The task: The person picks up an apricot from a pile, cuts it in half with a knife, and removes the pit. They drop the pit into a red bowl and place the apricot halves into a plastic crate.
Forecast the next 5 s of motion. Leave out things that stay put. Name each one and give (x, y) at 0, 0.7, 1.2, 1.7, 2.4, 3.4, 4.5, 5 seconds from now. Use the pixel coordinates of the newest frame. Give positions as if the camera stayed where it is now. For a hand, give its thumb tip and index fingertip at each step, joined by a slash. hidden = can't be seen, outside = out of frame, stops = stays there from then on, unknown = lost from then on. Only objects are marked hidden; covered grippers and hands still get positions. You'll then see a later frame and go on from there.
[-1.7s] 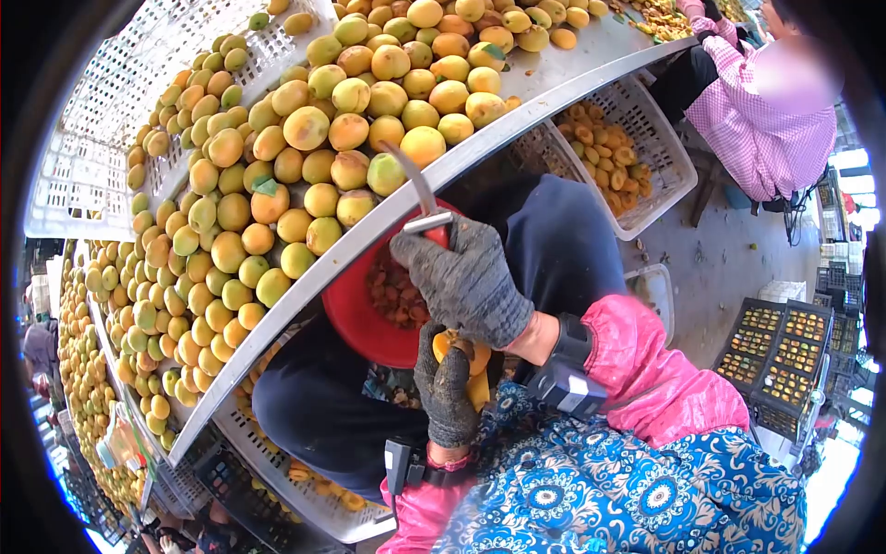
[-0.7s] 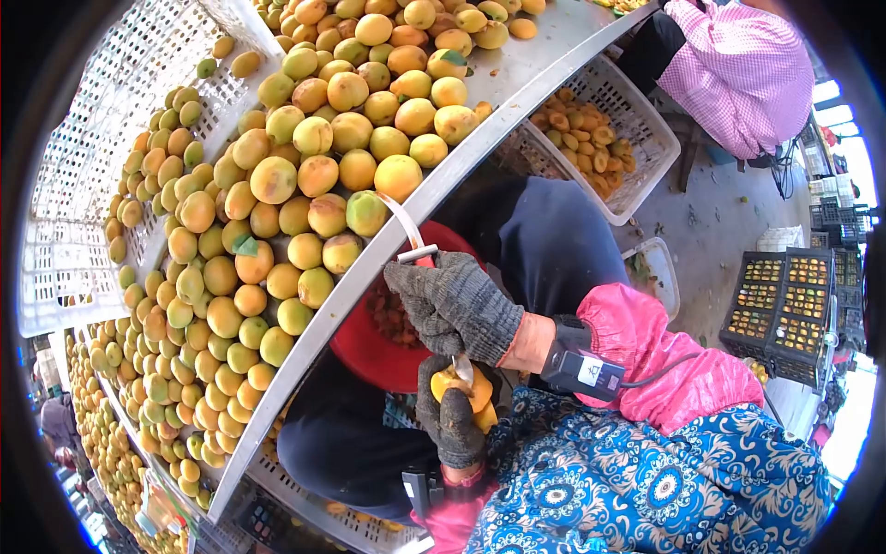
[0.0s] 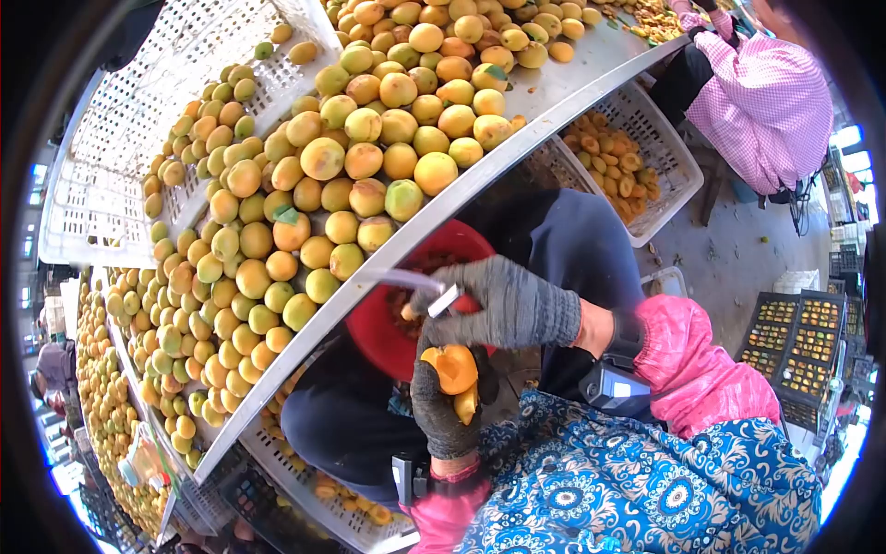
curved knife with red handle: (438, 294) (403, 399) (415, 326) (432, 278) (444, 364) (472, 354) (472, 371) (462, 352)
halved orange apricot: (454, 374) (334, 472) hidden hidden hidden hidden hidden hidden
small yellow-orange apricot: (281, 266) (281, 266) (281, 266) (275, 261) (392, 361) (431, 353) (448, 371) (432, 365)
left hand: (415, 365)/(447, 336) (290, 477)/(311, 433) (244, 401)/(222, 389) (282, 266)/(261, 241) (385, 395)/(391, 341) (450, 381)/(412, 338) (461, 375)/(452, 352) (421, 387)/(428, 358)
right hand: (436, 330)/(426, 307) (405, 441)/(396, 417) (420, 353)/(423, 327) (432, 306)/(431, 286) (448, 393)/(419, 350) (478, 379)/(469, 346) (477, 389)/(438, 347) (465, 377)/(441, 352)

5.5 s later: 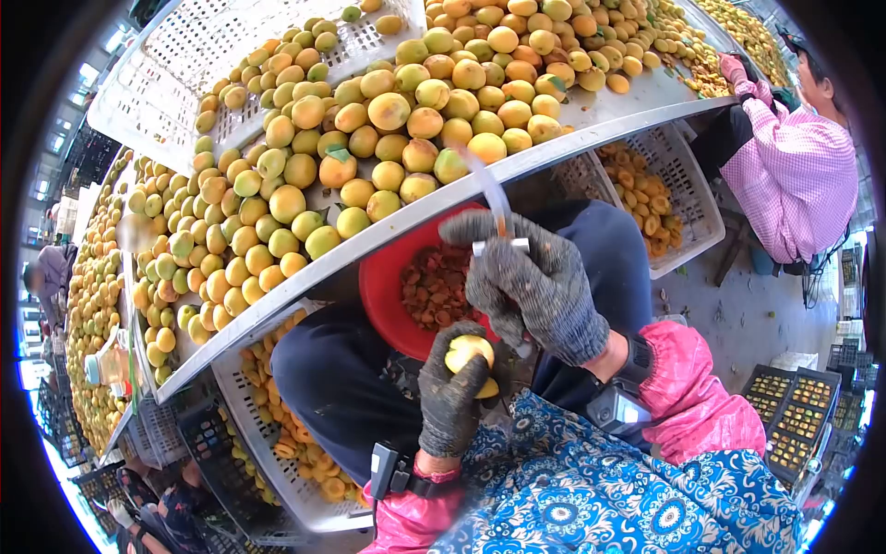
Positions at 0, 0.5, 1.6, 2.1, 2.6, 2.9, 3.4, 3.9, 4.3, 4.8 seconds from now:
curved knife with red handle: (501, 238) (464, 226) (326, 311) (341, 290) (413, 236) (440, 203) (445, 294) (459, 341) (444, 339) (431, 292)
small yellow-orange apricot: (469, 360) (478, 371) (429, 381) (413, 401) (440, 369) (460, 350) (466, 359) (467, 379) (416, 378) (281, 430)
left hand: (481, 357)/(477, 330) (499, 368)/(489, 347) (443, 387)/(420, 355) (427, 404)/(414, 379) (466, 378)/(451, 341) (435, 330)/(459, 324) (441, 344)/(465, 342) (462, 361)/(476, 334) (373, 357)/(419, 352) (237, 434)/(259, 403)
right hand: (495, 236)/(452, 236) (454, 247)/(431, 248) (314, 290)/(318, 309) (339, 277)/(325, 302) (406, 237)/(389, 261) (401, 217)/(399, 225) (433, 328)/(428, 312) (461, 357)/(440, 341) (436, 373)/(421, 356) (426, 320)/(431, 306)

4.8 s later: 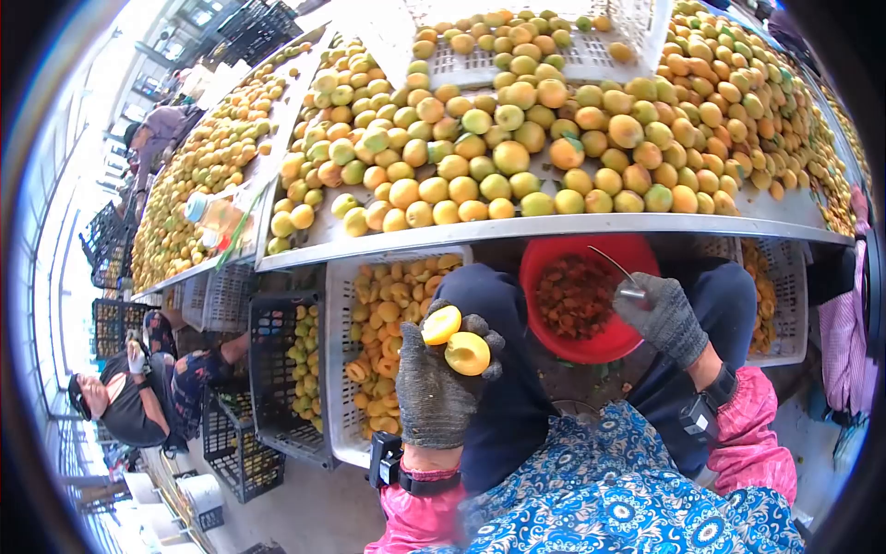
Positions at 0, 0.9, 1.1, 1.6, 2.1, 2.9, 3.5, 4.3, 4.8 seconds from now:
curved knife with red handle: (630, 287) (619, 270) (613, 269) (607, 273) (606, 282) (631, 290) (692, 252) (670, 318) (650, 357)
orange apricot with a leaf: (566, 152) (566, 152) (566, 152) (566, 152) (566, 152) (567, 155) (609, 255) (595, 322) (617, 348)
left hand: (401, 328)/(447, 309) (353, 367)/(353, 364) (357, 383)/(362, 380) (358, 407)/(376, 411) (377, 404)/(385, 403) (591, 158)/(560, 143) (635, 277)/(626, 222) (603, 335)/(604, 308) (646, 363)/(628, 325)
right hand: (617, 306)/(623, 298) (611, 290)/(611, 279) (606, 289)/(606, 279) (602, 293)/(605, 278) (608, 300)/(608, 287) (634, 299)/(636, 291) (672, 266)/(675, 232) (665, 340)/(660, 326) (642, 376)/(644, 357)

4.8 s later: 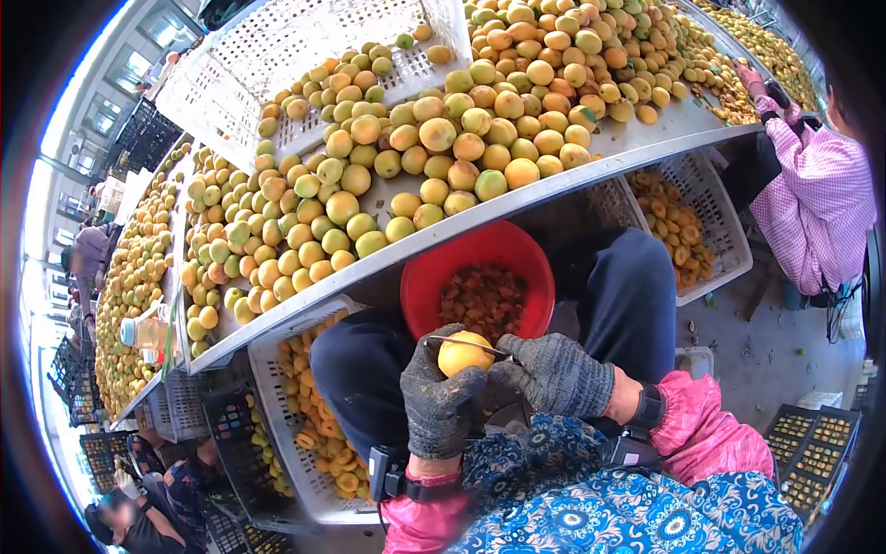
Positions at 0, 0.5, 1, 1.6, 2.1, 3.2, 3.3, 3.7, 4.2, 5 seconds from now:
curved knife with red handle: (501, 355) (511, 355) (505, 346) (501, 359) (509, 356) (519, 353) (510, 340) (479, 368) (466, 368) (507, 301)
orange apricot with a leaf: (465, 356) (475, 360) (470, 343) (474, 351) (483, 350) (429, 349) (442, 352) (477, 371) (484, 345) (477, 343)
left hand: (474, 368)/(461, 331) (479, 380)/(468, 339) (481, 358)/(452, 313) (501, 364)/(462, 333) (506, 358)/(477, 328) (436, 369)/(405, 351) (443, 373)/(425, 355) (447, 370)/(465, 355) (460, 348)/(456, 331) (413, 345)/(462, 333)
right hand: (493, 378)/(500, 355) (508, 376)/(501, 360) (502, 374)/(496, 339) (502, 377)/(484, 314) (499, 381)/(484, 320) (496, 378)/(481, 327) (489, 377)/(479, 318) (472, 416)/(448, 356) (447, 406)/(442, 350) (497, 303)/(472, 325)

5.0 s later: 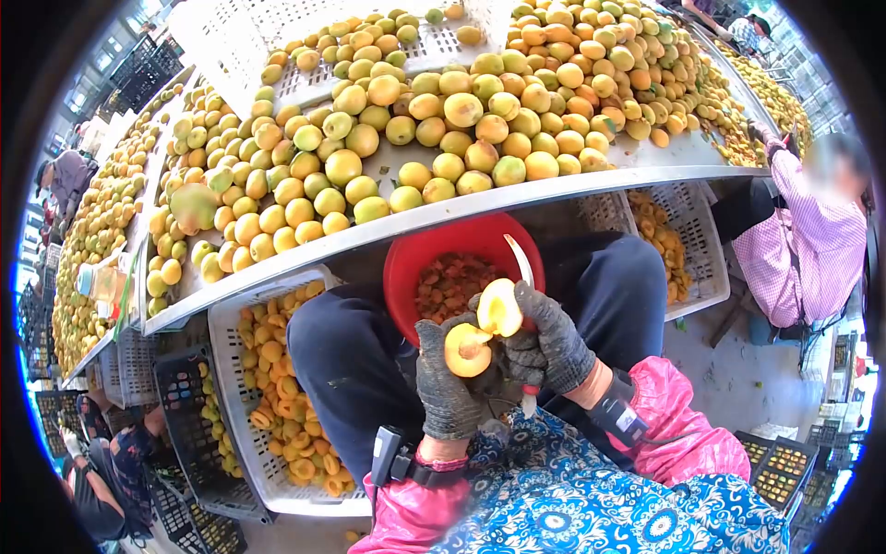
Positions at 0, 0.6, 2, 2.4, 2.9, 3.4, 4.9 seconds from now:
curved knife with red handle: (529, 291) (498, 386) (549, 230) (542, 227) (536, 203) (526, 251) (542, 211)
orange apricot with a leaf: (482, 332) (475, 367) (503, 373) (500, 366) (470, 317) (461, 319) hidden
brown apricot pit: (471, 346) (468, 345) (507, 355) (505, 354) (470, 300) (498, 251) hidden
left hand: (416, 327)/(468, 319) (423, 326)/(481, 326) (478, 325)/(524, 336) (473, 314)/(528, 331) (429, 272)/(482, 287) (418, 276)/(473, 269) (481, 106)/(448, 103)
right hand: (521, 291)/(484, 311) (486, 422)/(468, 356) (524, 224)/(513, 251) (527, 223)/(512, 248) (517, 202)/(492, 223) (489, 260)/(489, 266) (538, 219)/(533, 216)

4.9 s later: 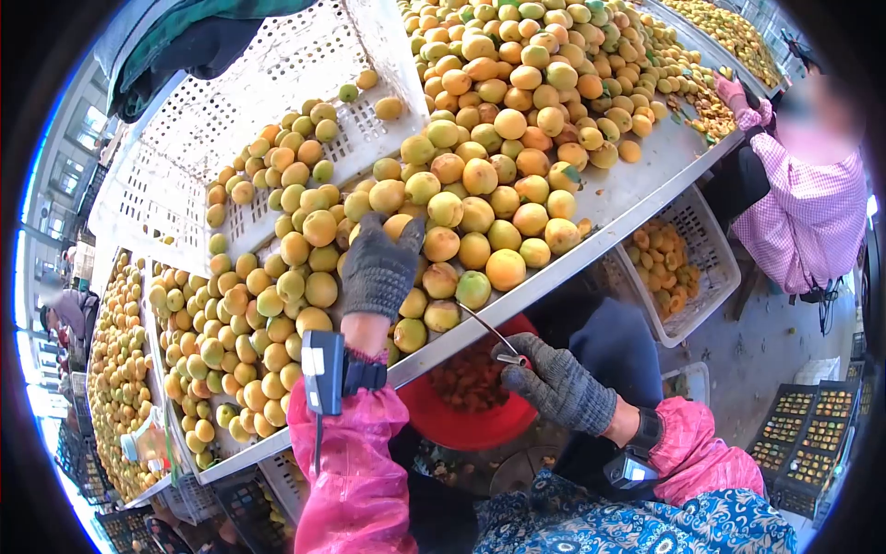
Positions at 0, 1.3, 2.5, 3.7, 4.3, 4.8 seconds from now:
curved knife with red handle: (509, 353) (511, 451) (491, 439) (494, 503) (496, 436) (483, 425)
large yellow apricot: (399, 229) (469, 466) (465, 440) (452, 494) (488, 509) (512, 506)
left hand: (417, 230)/(385, 231) (490, 479)/(468, 433) (499, 444)/(455, 420) (425, 489)/(441, 460) (450, 500)/(490, 471) (526, 502)/(528, 480)
right hand: (505, 373)/(503, 354) (515, 477)/(506, 450) (497, 465)/(479, 406) (487, 518)/(465, 487) (471, 443)/(456, 441) (464, 433)/(460, 432)

